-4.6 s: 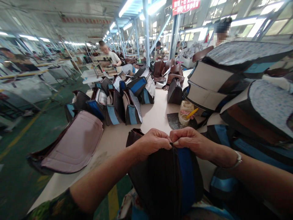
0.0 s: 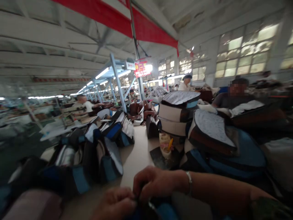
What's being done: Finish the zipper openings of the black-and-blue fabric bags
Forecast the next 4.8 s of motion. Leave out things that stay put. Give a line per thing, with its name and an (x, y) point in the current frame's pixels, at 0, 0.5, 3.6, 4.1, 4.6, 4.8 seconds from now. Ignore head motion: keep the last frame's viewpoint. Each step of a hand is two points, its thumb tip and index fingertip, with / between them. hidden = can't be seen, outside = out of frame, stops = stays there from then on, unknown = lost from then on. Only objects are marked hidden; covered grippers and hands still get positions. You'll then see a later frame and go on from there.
black-and-blue fabric bag with dark side panel: (153, 211) outside hidden hidden (161, 201) outside
right hand: (142, 205)/(138, 197) (146, 203)/(145, 206) unknown

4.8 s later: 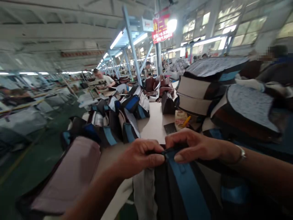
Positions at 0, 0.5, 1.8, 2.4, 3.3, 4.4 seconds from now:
black-and-blue fabric bag with dark side panel: (176, 186) (179, 196) (174, 206) (174, 199) outside outside
left hand: (165, 161)/(163, 162) (168, 160)/(168, 163) (168, 170)/(164, 179) (153, 163)/(151, 171) (139, 202)/(138, 202) (134, 203)/(135, 205)
right hand: (175, 159)/(174, 157) (172, 159)/(174, 158) (176, 151)/(173, 161) (160, 158)/(165, 161) (142, 199)/(146, 191) (144, 195)/(140, 189)

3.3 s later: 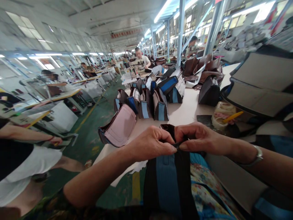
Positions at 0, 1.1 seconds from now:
right hand: (181, 150)/(182, 149) (180, 150)/(176, 146)

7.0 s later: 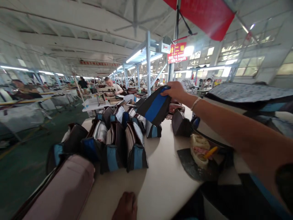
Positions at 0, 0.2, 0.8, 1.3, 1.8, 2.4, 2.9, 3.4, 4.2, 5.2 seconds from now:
black-and-blue fabric bag with patterned lining: (156, 106) (194, 123) outside hidden hidden hidden hidden hidden hidden hidden
left hand: (133, 201)/(136, 200) (134, 198)/(135, 196) outside outside outside outside outside outside outside outside
right hand: (162, 95)/(165, 92) (192, 100)/(192, 94) unknown

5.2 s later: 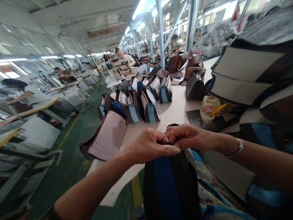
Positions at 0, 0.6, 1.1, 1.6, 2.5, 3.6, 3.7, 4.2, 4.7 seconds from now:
black-and-blue fabric bag with patterned lining: (169, 182) (170, 180) (171, 179) (174, 187) (160, 161) (160, 148) (162, 147) (177, 147) (198, 171)
left hand: (178, 151)/(164, 153) (165, 146)/(165, 153) (169, 140)/(167, 152) (173, 152)/(165, 158) (154, 141)/(149, 147) (143, 118)/(147, 128) (148, 118)/(152, 129) (188, 155)/(184, 152) (203, 149)/(197, 149)
right hand: (176, 151)/(175, 149) (173, 145)/(173, 144) (176, 150)/(175, 152) (175, 155)/(183, 158) (175, 143)/(177, 148) (193, 166)/(189, 163) (187, 159)/(184, 157) (200, 156)/(204, 153) (203, 151)/(204, 147)

